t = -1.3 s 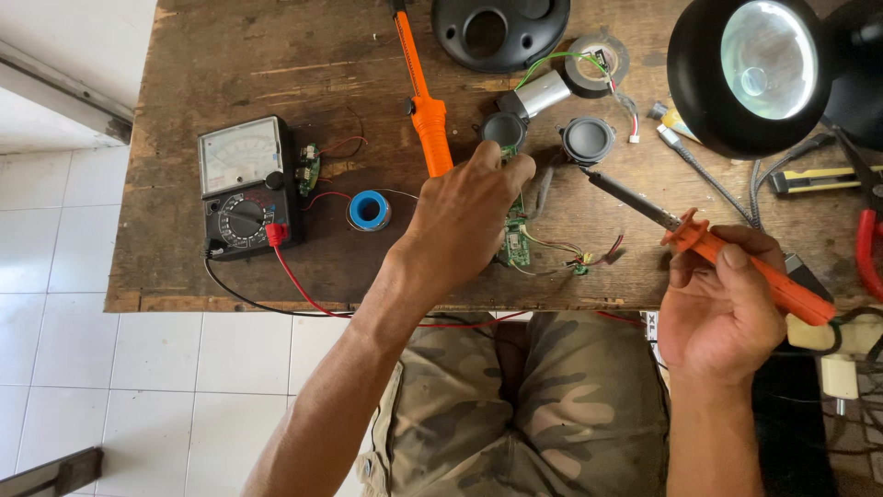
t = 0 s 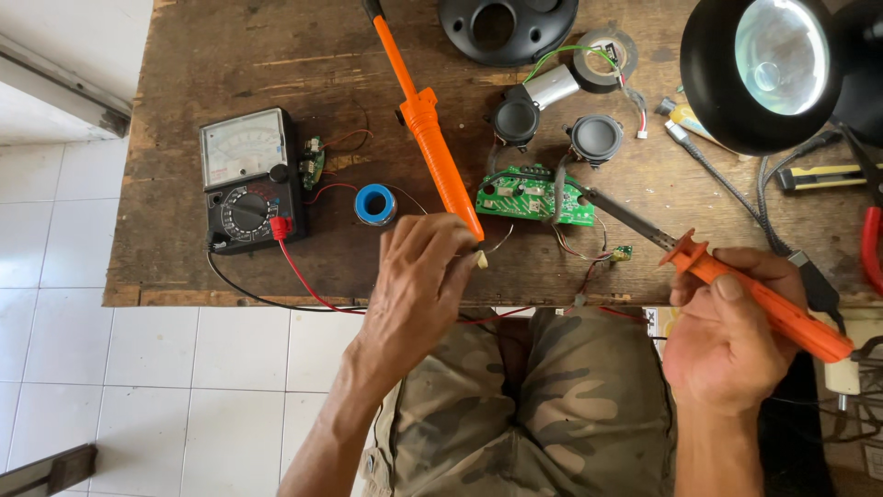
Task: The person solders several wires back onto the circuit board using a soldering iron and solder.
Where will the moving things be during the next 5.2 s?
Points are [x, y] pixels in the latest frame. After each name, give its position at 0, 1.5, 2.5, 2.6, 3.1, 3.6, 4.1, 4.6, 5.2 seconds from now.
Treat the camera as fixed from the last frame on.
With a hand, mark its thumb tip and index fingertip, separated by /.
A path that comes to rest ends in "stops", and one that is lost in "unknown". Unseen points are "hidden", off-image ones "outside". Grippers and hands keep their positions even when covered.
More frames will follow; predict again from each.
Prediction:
orange soldering iron: [706, 265] [651, 250] [642, 252] [643, 252] [642, 252] [642, 254] [663, 253] [617, 203] [614, 168]
left hand: [476, 258]/[478, 249] [512, 236]/[508, 237] [509, 234]/[508, 238] [508, 233]/[509, 236] [507, 232]/[510, 235] [508, 230]/[509, 236] [490, 238]/[489, 242] [495, 216]/[503, 196] [518, 185]/[509, 167]
right hand: [727, 286]/[728, 261] [653, 250]/[662, 241] [643, 248]/[650, 240] [644, 248]/[650, 240] [639, 249]/[647, 241] [639, 252]/[647, 241] [668, 260]/[677, 241] [579, 245]/[596, 207] [572, 219]/[590, 179]

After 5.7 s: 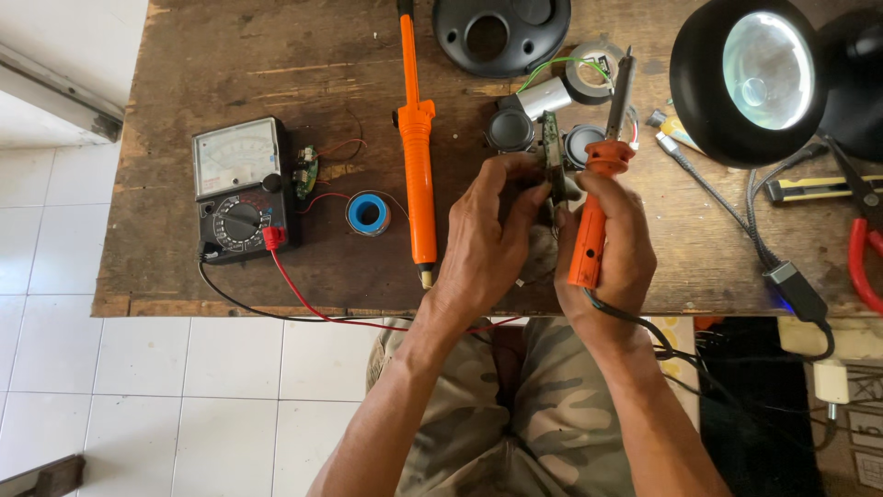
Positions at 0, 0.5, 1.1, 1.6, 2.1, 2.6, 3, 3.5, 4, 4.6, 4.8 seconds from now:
orange soldering iron: [604, 173] [596, 176] [586, 183] [661, 211] [699, 248] [670, 242] [661, 249] [652, 248] stops
green circuit board: [553, 163] [543, 172] [535, 169] [560, 159] [571, 167] [549, 178] stops
small round speaker: [584, 144] [583, 146] [595, 147] [603, 149] [621, 152] [612, 176] stops
left hand: [545, 186]/[536, 160] [534, 185]/[534, 176] [538, 196]/[516, 179] [540, 197]/[542, 164] [552, 199]/[552, 168] [535, 201]/[529, 174] [533, 198]/[535, 181] stops
right hand: [570, 204]/[584, 173] [559, 212]/[583, 177] [549, 222]/[569, 186] [617, 243]/[662, 215] [710, 275]/[717, 244] [698, 257]/[680, 238] [682, 264]/[679, 247] [666, 259]/[667, 243] stops

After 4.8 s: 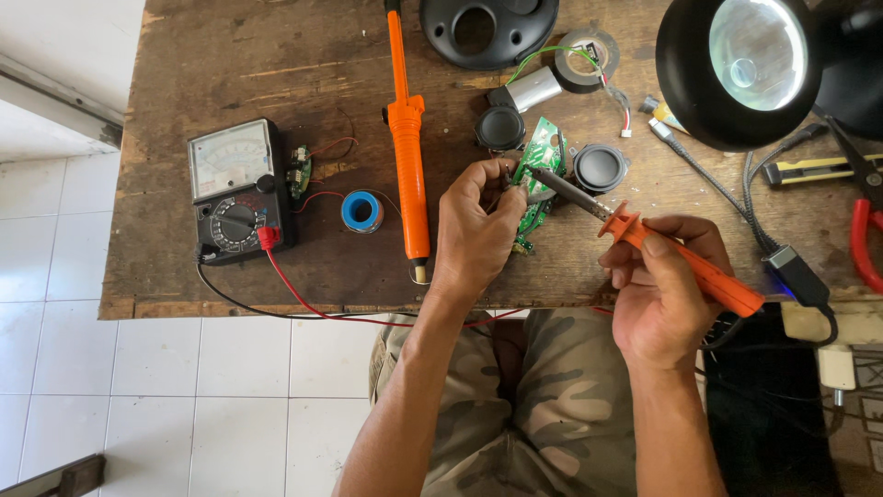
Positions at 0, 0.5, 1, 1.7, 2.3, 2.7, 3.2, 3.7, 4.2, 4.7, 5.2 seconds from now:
orange soldering iron: [640, 236] [640, 236] [640, 236] [641, 235] [640, 236] [653, 234] [665, 236] [669, 237] [670, 238] [734, 281] [739, 289]
green circuit board: [538, 171] [539, 171] [538, 172] [539, 171] [539, 170] [537, 171] [534, 169] [535, 169] [526, 169] [562, 185] [563, 185]
left hand: [521, 189]/[524, 171] [522, 185]/[525, 172] [522, 188]/[524, 173] [521, 187]/[525, 172] [520, 187]/[523, 174] [522, 188]/[525, 174] [518, 191]/[518, 175] [518, 191]/[512, 179] [508, 193]/[492, 158] [550, 238]/[550, 194] [552, 236]/[557, 218]
right hand: [652, 243]/[655, 230] [652, 243]/[654, 230] [652, 245]/[656, 231] [652, 246]/[655, 230] [653, 244]/[655, 229] [669, 247]/[667, 232] [689, 251]/[679, 232] [697, 255]/[684, 232] [696, 254]/[680, 231] [762, 307]/[744, 275] [771, 322]/[756, 291]

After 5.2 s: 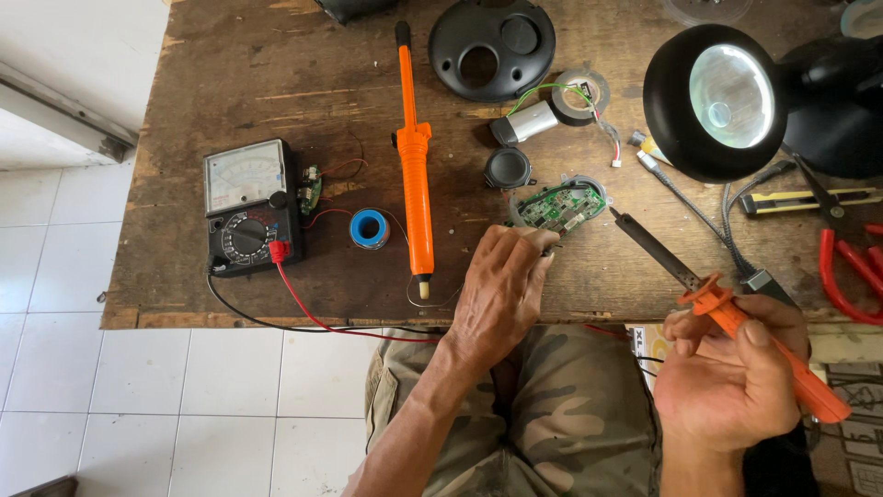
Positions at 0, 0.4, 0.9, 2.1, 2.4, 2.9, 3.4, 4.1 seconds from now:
orange soldering iron: [720, 308] [732, 313] [833, 342] [606, 233] [598, 212] [600, 210] [598, 203] [585, 205]
green circuit board: [560, 210] [560, 210] [564, 209] [553, 198] [559, 197] [546, 213] [541, 215] [546, 227]
small round speaker: [508, 168] [508, 168] [508, 168] [508, 177] [505, 180] [497, 181] [481, 190] [475, 196]
left hand: [550, 256]/[555, 240] [548, 256]/[554, 231] [560, 250]/[560, 219] [541, 205]/[545, 208] [554, 212]/[551, 209] [547, 213]/[546, 208] [539, 214]/[534, 212] [526, 218]/[528, 220]
right hand: [749, 338]/[735, 310] [757, 341]/[749, 317] [856, 373]/[844, 345] [548, 270]/[600, 224] [546, 249]/[588, 210] [566, 255]/[589, 208] [566, 250]/[587, 204] [567, 256]/[571, 208]

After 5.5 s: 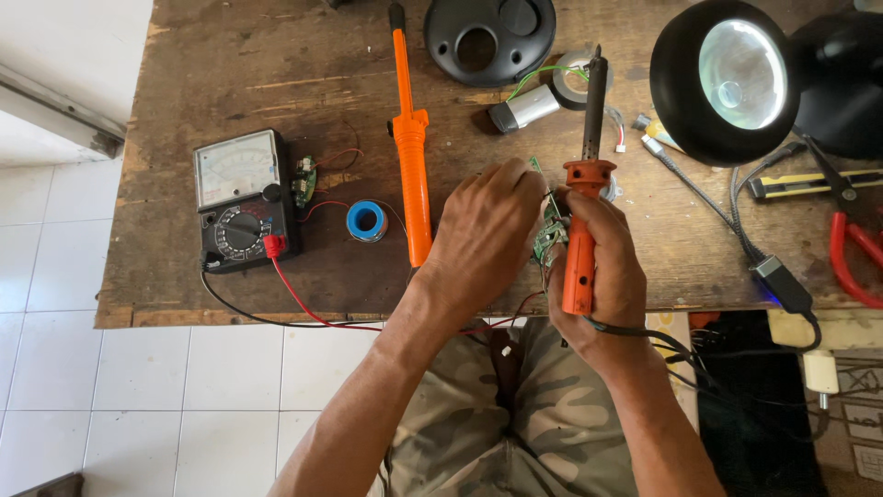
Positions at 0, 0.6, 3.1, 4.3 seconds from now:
orange soldering iron: [586, 188] [605, 190] hidden hidden
green circuit board: [549, 217] [544, 212] [528, 231] [528, 231]
orange desoldering pump: [410, 135] [410, 135] [398, 121] [398, 119]
blue spool of solder wire: [366, 221] [366, 221] [319, 206] [322, 206]
left hand: [536, 205]/[531, 201] [535, 202]/[530, 201] [419, 294]/[407, 254] [480, 231]/[470, 197]
right hand: [564, 242]/[572, 197] [577, 242]/[592, 198] [838, 307]/[859, 298] [561, 237]/[575, 215]

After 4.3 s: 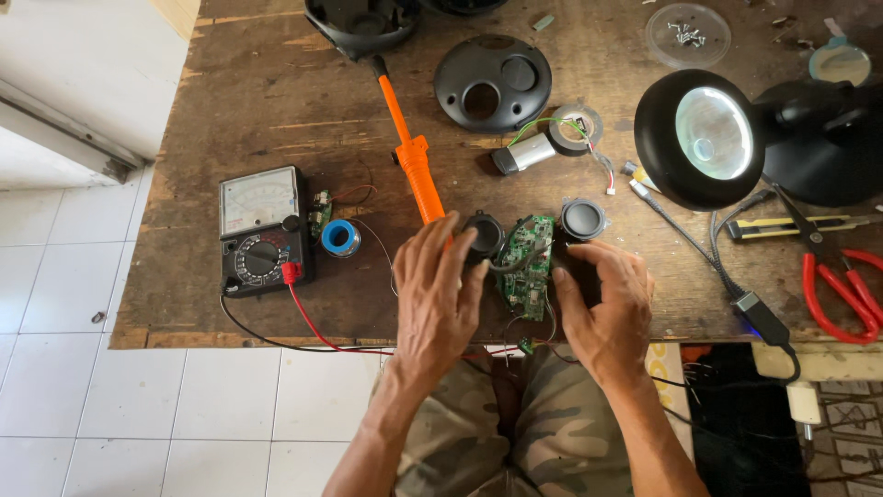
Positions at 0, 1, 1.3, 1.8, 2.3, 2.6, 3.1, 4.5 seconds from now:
small round speaker: [481, 235] [479, 226] [479, 226] [479, 226] [469, 227] [463, 230] hidden hidden
left hand: [485, 262]/[476, 231] [542, 258]/[544, 254] [530, 261]/[545, 262] [532, 265]/[541, 264] [532, 253]/[532, 257] [533, 258]/[530, 259] [526, 256]/[521, 257] [515, 256]/[512, 255]
right hand: [560, 270]/[573, 249] [563, 259]/[563, 240] [559, 268]/[556, 263] [533, 286]/[557, 265] [528, 282]/[538, 270] [533, 265]/[539, 251] [536, 269]/[542, 250] [539, 271]/[540, 251]

